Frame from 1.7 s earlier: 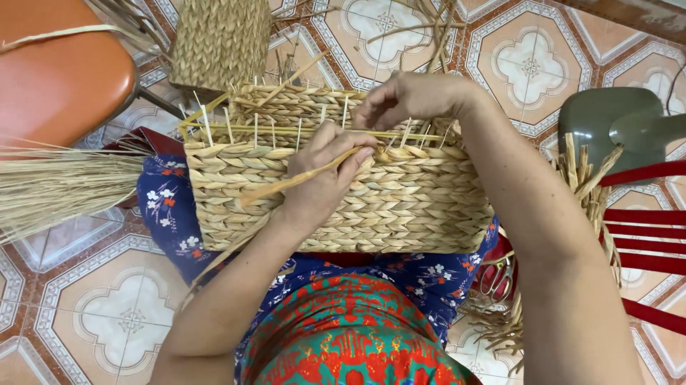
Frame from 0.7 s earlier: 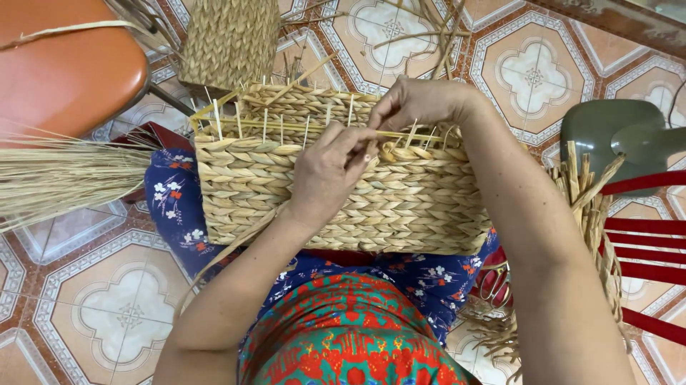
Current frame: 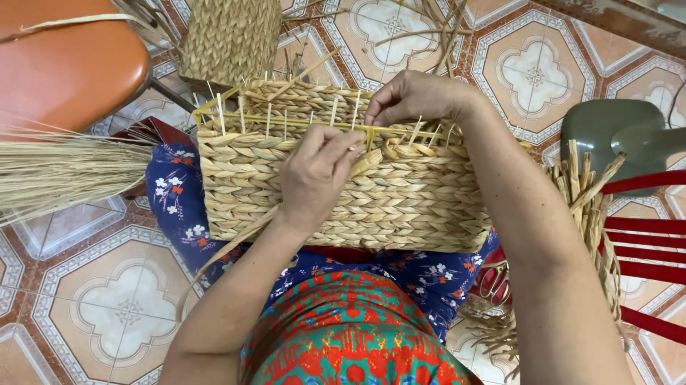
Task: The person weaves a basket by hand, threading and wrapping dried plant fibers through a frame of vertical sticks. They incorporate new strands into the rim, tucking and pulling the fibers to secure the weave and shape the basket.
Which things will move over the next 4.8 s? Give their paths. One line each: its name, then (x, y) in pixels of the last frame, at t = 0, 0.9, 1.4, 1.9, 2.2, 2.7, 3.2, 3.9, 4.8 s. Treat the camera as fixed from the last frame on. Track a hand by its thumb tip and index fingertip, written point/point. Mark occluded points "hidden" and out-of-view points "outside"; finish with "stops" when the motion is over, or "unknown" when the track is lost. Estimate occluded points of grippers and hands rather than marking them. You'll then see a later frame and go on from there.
large rectangular woven basket: (349, 180) (357, 176) stops
short dried fiber strand: (367, 130) (292, 162) (283, 146) (180, 182) (230, 141) (223, 194) (303, 161) (265, 134) (236, 147)
long dried fiber strand: (240, 240) (240, 240) (240, 240) (198, 138) (192, 49) (170, 101) (163, 175) (162, 176) (309, 155)
left hand: (359, 154)/(358, 135) (117, 157)/(142, 169) (194, 126)/(137, 85) (309, 146)/(318, 131) (347, 134)/(337, 138) (352, 154)/(352, 124) (280, 144)/(267, 108) (295, 166)/(315, 142) (323, 163)/(324, 146)
right hand: (375, 127)/(367, 124) (393, 154)/(394, 149) (452, 136)/(443, 127) (361, 150)/(365, 128) (370, 134)/(376, 123) (366, 127)/(358, 112) (361, 130)/(364, 123) (372, 131)/(369, 114) (339, 132)/(335, 122)

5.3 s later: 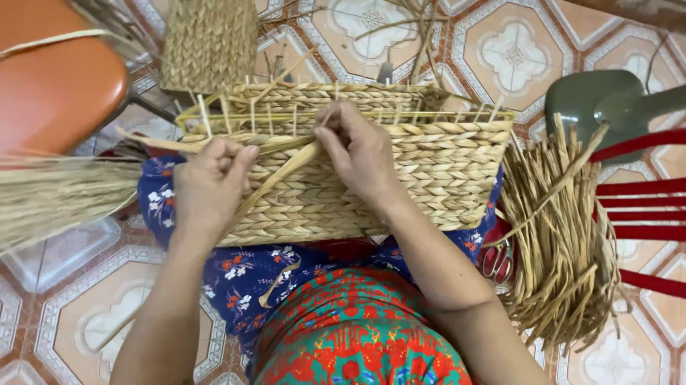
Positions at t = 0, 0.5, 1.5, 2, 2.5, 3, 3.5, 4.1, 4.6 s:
large rectangular woven basket: (341, 169) (355, 168) (355, 168) (355, 168) (350, 167) (351, 163) (351, 165) (343, 164) (351, 165)
short dried fiber strand: (214, 147) (217, 147) (214, 139) (214, 139) (214, 139) (214, 139) (214, 139) (214, 139) (199, 111)
long dried fiber strand: (257, 195) (247, 222) (247, 222) (247, 222) (247, 222) (311, 160) (322, 158) (134, 213) (202, 76)
dark-tipped dried fiber strand: hidden (578, 182) (362, 202) (274, 232) (209, 230) (136, 228) (140, 205) (130, 207) (132, 210)
left hand: (247, 152)/(242, 156) (137, 169)/(141, 154) (334, 194)/(346, 148) (156, 178)/(191, 182) unknown
right hand: (322, 132)/(324, 117) (597, 192)/(593, 187) (425, 246)/(430, 243) (348, 259)/(346, 254) (354, 143)/(350, 123) (356, 152)/(360, 149) (341, 149)/(343, 143) (324, 135)/(323, 118) (321, 126)/(323, 116)

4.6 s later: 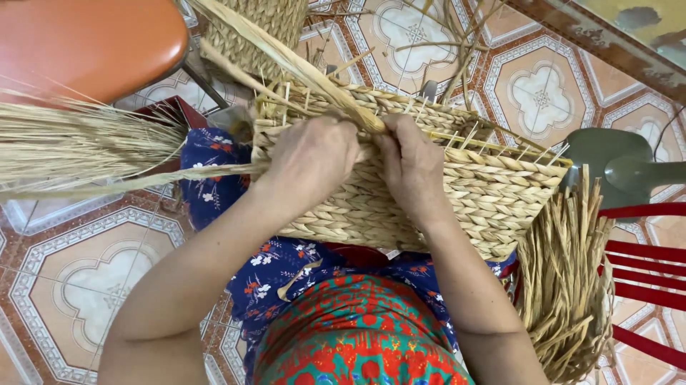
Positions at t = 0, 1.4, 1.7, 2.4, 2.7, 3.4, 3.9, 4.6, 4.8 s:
short dried fiber strand: (263, 91) (230, 143) (327, 115) (270, 89) (255, 107) (252, 109) (249, 94) hidden hidden
long dried fiber strand: (284, 59) (182, 159) (336, 130) (197, 158) (206, 138) (206, 152) (221, 56) (148, 148) (155, 170)
dark-tipped dried fiber strand: (177, 175) (138, 167) (143, 138) (139, 189) (140, 210) (141, 210) (89, 187) (160, 185) (151, 186)
left hand: (357, 141)/(344, 141) (332, 153)/(326, 127) (330, 140)/(315, 125) (342, 164)/(345, 154) (303, 142)/(290, 121) (305, 163)/(314, 135) (286, 132)/(249, 111) (302, 144)/(296, 120) (285, 146)/(267, 130)
right hand: (379, 132)/(385, 123) (377, 135)/(377, 118) (344, 132)/(350, 121) (354, 133)/(346, 123) (343, 140)/(337, 128) (342, 144)/(342, 125) (331, 126)/(338, 118) (328, 130)/(321, 119) (326, 132)/(324, 122)

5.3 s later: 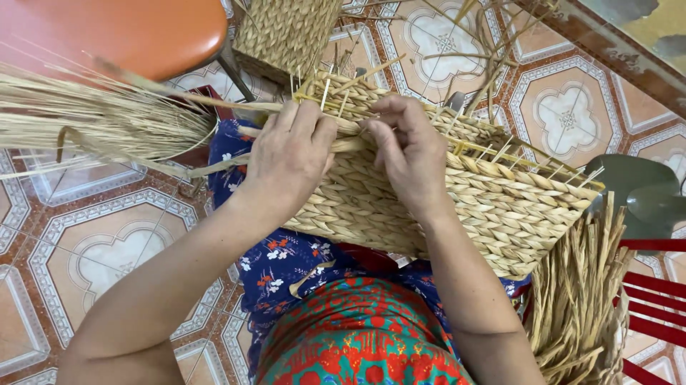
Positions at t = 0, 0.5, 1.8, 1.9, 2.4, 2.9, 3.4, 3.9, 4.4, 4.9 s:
long dried fiber strand: (220, 103) (163, 62) (310, 132) (308, 133) (253, 101) (268, 38) (212, 59) (185, 84) (287, 116) (291, 118)
dark-tipped dried fiber strand: (198, 172) (193, 100) (302, 116) (306, 115) (141, 199) (181, 171) (299, 135) (255, 180) (286, 108) (198, 69)
left hand: (328, 153)/(328, 128) (325, 132)/(326, 123) (298, 124)/(269, 111) (299, 121)/(277, 97) (301, 135)/(296, 115) (309, 109)/(293, 107) (317, 131)/(315, 119) (265, 112)/(247, 92) (282, 129)/(271, 113) (290, 133)/(275, 115)
right hand: (376, 122)/(379, 111) (339, 124)/(343, 111) (343, 113)/(349, 104) (344, 111)/(350, 103) (328, 130)/(329, 104) (330, 106)/(336, 97) (327, 107)/(323, 97) (329, 99)/(332, 92) (307, 117)/(305, 95) (307, 100)/(313, 84)

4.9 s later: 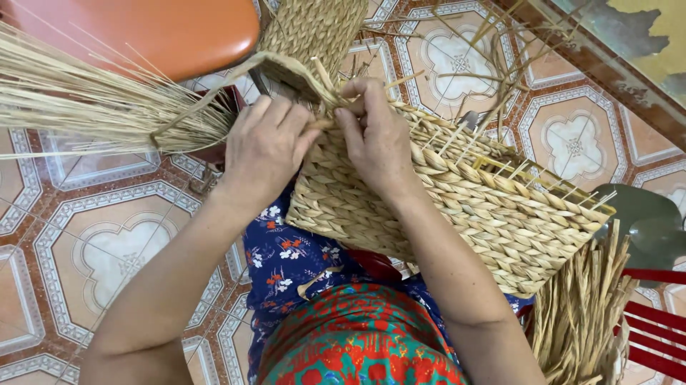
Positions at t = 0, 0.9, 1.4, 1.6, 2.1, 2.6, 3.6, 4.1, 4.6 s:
long dried fiber strand: (319, 125) (283, 174) (283, 174) (283, 174) (283, 174) (283, 174) (283, 174) (283, 174) (299, 125)
dark-tipped dried fiber strand: (241, 73) (237, 116) (230, 132) (238, 140) (243, 169) (208, 164) (270, 60) (201, 69) (211, 65)
left hand: (320, 140)/(308, 122) (326, 109)/(327, 113) (326, 101)/(325, 112) (316, 99)/(322, 109) (308, 98)/(309, 102) (295, 93)/(303, 91) (246, 72)/(258, 71) (187, 70)/(224, 87) (307, 139)/(289, 130)
right hand: (340, 110)/(348, 95) (351, 139)/(340, 114) (382, 147)/(366, 136) (465, 179)/(458, 171) (509, 222)/(503, 217) (501, 225)/(495, 221) (498, 226)/(489, 222) (491, 213)/(496, 197) (347, 96)/(333, 44)

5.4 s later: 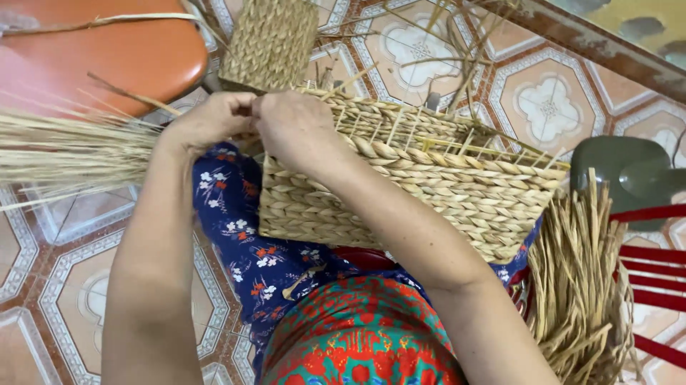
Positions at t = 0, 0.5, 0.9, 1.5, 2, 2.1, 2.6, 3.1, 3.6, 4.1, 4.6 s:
large rectangular woven basket: (405, 182) (406, 214) (405, 258) (427, 229) (425, 214) (424, 211) (435, 208) (435, 206) (439, 212) (458, 218) (432, 210)
long dried fiber strand: (249, 139) (297, 153) (349, 252) (440, 260) (449, 233) (463, 201) (458, 245) (440, 219) (423, 217) (500, 228) (512, 241)
dark-tipped dried fiber strand: (161, 105) (330, 184) (458, 318) (451, 291) (444, 281) (496, 270) (569, 278) (489, 283) (549, 257) (391, 231) (427, 217)
left hand: (263, 133)/(270, 127) (283, 69)/(285, 72) (241, 69)/(250, 75) (328, 196)/(309, 172) outside (516, 352)/(519, 332) (563, 291)/(569, 279) (503, 261)/(506, 236) (531, 267)/(550, 256) (549, 260)/(554, 243) (532, 248)/(523, 235)
right hand: (264, 122)/(269, 118) (381, 171)/(368, 159) (593, 319)/(595, 275) (554, 259)/(550, 247) (551, 255)/(567, 248) (554, 250)/(570, 246) (558, 249)/(569, 241) (556, 240)/(562, 239) (555, 247)/(562, 240) (528, 246)/(544, 234) (543, 243)/(555, 236)

